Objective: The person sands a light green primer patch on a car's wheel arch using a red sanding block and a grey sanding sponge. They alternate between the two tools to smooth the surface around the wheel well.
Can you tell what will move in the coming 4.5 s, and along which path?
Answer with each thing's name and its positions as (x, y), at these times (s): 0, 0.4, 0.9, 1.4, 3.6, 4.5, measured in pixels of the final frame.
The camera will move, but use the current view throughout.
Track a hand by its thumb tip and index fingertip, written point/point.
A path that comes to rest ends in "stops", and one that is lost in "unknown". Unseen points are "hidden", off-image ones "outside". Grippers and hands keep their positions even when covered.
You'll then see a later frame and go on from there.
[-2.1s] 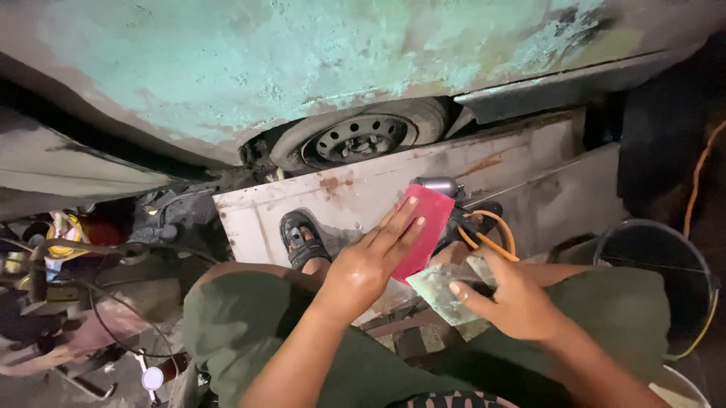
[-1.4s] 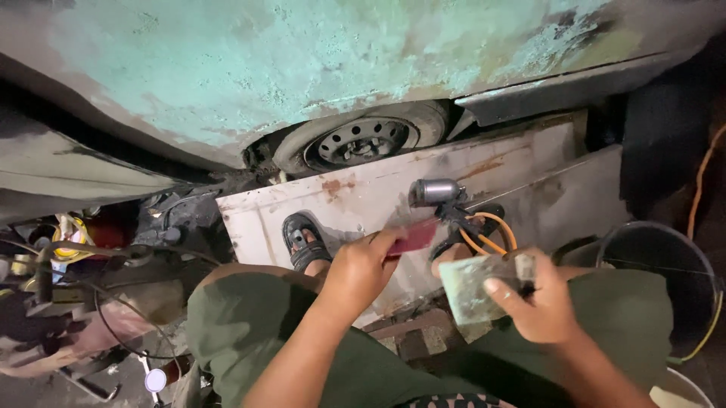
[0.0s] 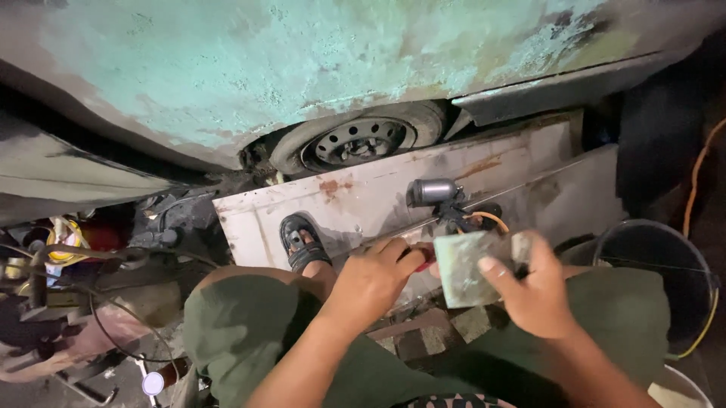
red plastic spreader: (424, 260) (429, 256) (402, 259) (377, 261) (221, 12) (291, 198)
grey metal putty scraper: (476, 267) (482, 258) (466, 269) (417, 259) (395, 191) outside
left hand: (410, 260)/(412, 261) (406, 262)/(419, 254) (407, 268)/(416, 255) (357, 245)/(366, 239) (204, 31)/(241, 36) (281, 207)/(293, 205)
right hand: (482, 259)/(500, 248) (491, 246)/(503, 234) (477, 257)/(489, 246) (442, 283)/(422, 269) (400, 195)/(398, 197) outside

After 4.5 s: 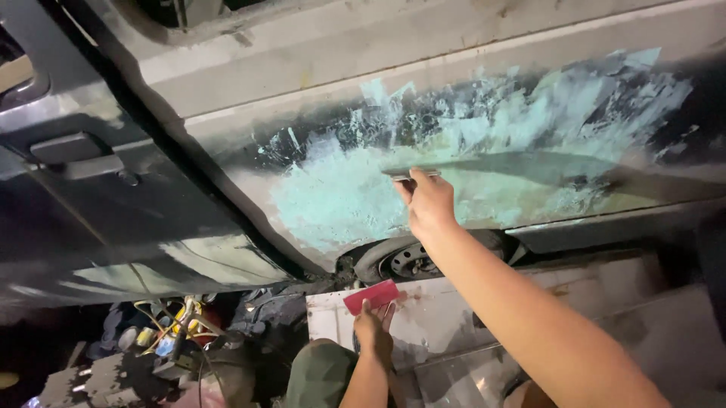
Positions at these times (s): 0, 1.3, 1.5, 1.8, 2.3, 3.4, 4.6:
red plastic spreader: (371, 297) (388, 232) (393, 187) (344, 167) (387, 307) (376, 300) (350, 306)
grey metal putty scraper: (408, 175) (456, 332) (482, 372) (473, 343) (401, 200) (424, 226) (397, 272)
left hand: (363, 303)/(371, 304) (404, 267)/(397, 233) (399, 187)/(396, 199) (359, 188)/(368, 193) (382, 315)/(386, 314) (372, 305)/(376, 310) (345, 308)/(347, 314)
right hand: (412, 172)/(407, 175) (465, 345)/(447, 323) (486, 377)/(474, 362) (466, 340)/(481, 350) (409, 200)/(409, 195) (435, 256)/(412, 236) (395, 283)/(402, 278)

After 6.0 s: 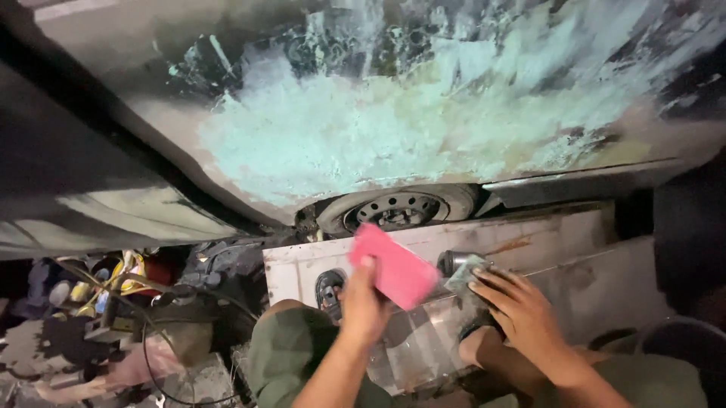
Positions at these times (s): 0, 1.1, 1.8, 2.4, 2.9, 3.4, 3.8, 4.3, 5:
red plastic spreader: (394, 266) (414, 168) (416, 165) (418, 164) (417, 164) (418, 163) (418, 163) (420, 163) (414, 168)
grey metal putty scraper: (470, 278) (477, 22) (467, 27) (466, 30) (466, 41) (471, 52) (472, 61) (478, 68) (477, 85)
left hand: (369, 263)/(386, 268) (403, 173)/(417, 172) (406, 169)/(417, 175) (411, 168)/(423, 168) (409, 167)/(420, 166) (409, 167)/(424, 173) (410, 166)/(426, 171) (414, 168)/(428, 172) (407, 172)/(413, 170)
right hand: (492, 304)/(476, 285) (506, 24)/outside (496, 17)/(497, 15) (493, 21)/(495, 15) (494, 40)/(500, 23) (491, 53)/(506, 47) (486, 64)/(503, 57) (486, 74)/(511, 61) (479, 95)/(529, 92)

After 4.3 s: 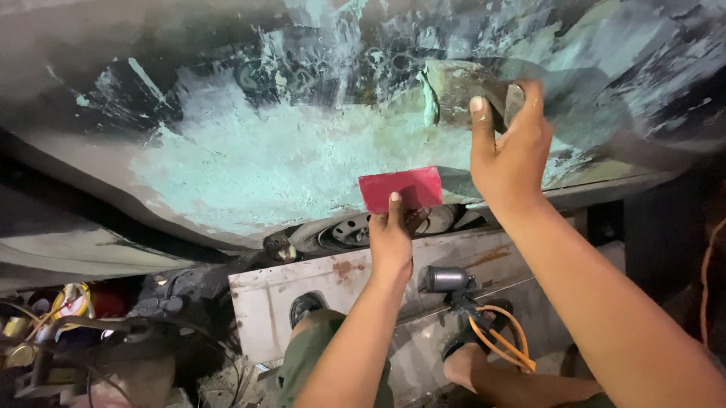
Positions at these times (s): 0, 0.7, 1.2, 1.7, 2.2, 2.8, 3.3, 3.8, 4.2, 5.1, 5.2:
red plastic spreader: (400, 189) (394, 194) (378, 200) (369, 216) (441, 319) (441, 377) (428, 360) (423, 374) (421, 384) (435, 385) (433, 385)
grey metal putty scraper: (467, 94) (464, 109) (428, 116) (517, 147) (523, 304) outside outside (491, 356) (485, 364) (486, 373) (476, 368)
left hand: (394, 196)/(410, 199) (386, 200)/(392, 195) (368, 208)/(371, 206) (352, 219)/(358, 214) (416, 300)/(427, 309) (427, 369)/(444, 356) (400, 358)/(414, 346) (425, 392)/(434, 394) (416, 396)/(427, 399) (419, 362)/(431, 355) (419, 362)/(431, 355)
right hand: (478, 102)/(504, 87) (467, 122)/(521, 117) (438, 128)/(469, 127) (517, 173)/(535, 155) (532, 321)/(534, 302) outside outside (505, 360)/(507, 342) (493, 365)/(495, 355) (495, 364)/(485, 349) (485, 361)/(474, 348)

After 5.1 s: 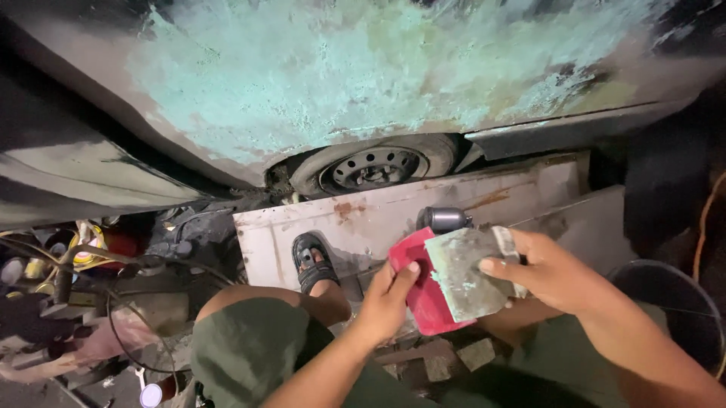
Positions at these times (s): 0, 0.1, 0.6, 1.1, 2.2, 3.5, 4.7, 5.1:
red plastic spreader: (425, 283) (423, 284) (419, 288) (413, 272) (450, 300) (435, 297) (416, 275) (410, 282)
grey metal putty scraper: (474, 273) (465, 271) (468, 290) (493, 276) (489, 258) (477, 258) (482, 291) (456, 299)
left hand: (411, 262)/(423, 261) (411, 262)/(423, 260) (402, 270)/(411, 270) (407, 279)/(414, 288) (449, 314)/(458, 294) (438, 311)/(437, 273) (399, 255)/(413, 254) (402, 262)/(413, 255)
right hand: (483, 263)/(475, 255) (474, 263)/(465, 256) (474, 283)/(465, 287) (502, 271)/(495, 267) (492, 264)/(472, 247) (483, 257)/(466, 245) (502, 310)/(488, 290) (474, 326)/(452, 307)

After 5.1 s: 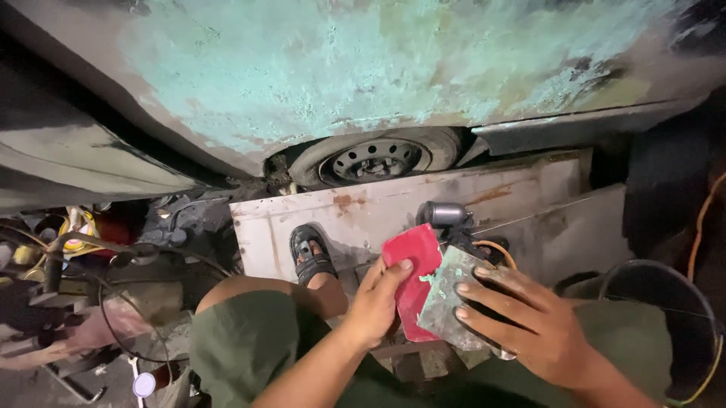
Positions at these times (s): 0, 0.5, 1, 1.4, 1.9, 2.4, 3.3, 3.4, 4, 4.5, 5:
red plastic spreader: (415, 281) (412, 268) (440, 270) (454, 271) (446, 262) (428, 287) (458, 281) (462, 280) (462, 274) (433, 270) (426, 289)
grey metal putty scraper: (465, 301) (487, 292) (489, 268) (492, 265) (499, 269) (488, 303) (491, 281) (498, 274) (513, 277) (515, 289) (487, 310)
left hand: (407, 261)/(418, 253) (392, 252)/(401, 253) (441, 283)/(439, 250) (436, 294)/(454, 255) (407, 280)/(457, 259) (417, 264)/(430, 265) (438, 287)/(455, 254) (437, 303)/(470, 270) (419, 290)/(477, 272) (430, 280)/(425, 275) (417, 273)/(425, 269)
right hand: (484, 330)/(461, 310) (503, 318)/(494, 295) (502, 300)/(499, 273) (500, 292)/(496, 266) (510, 272)/(497, 255) (522, 340)/(493, 308) (510, 290)/(507, 288) (502, 283)/(495, 273) (520, 289)/(514, 285) (536, 300)/(523, 286) (515, 350)/(484, 318)

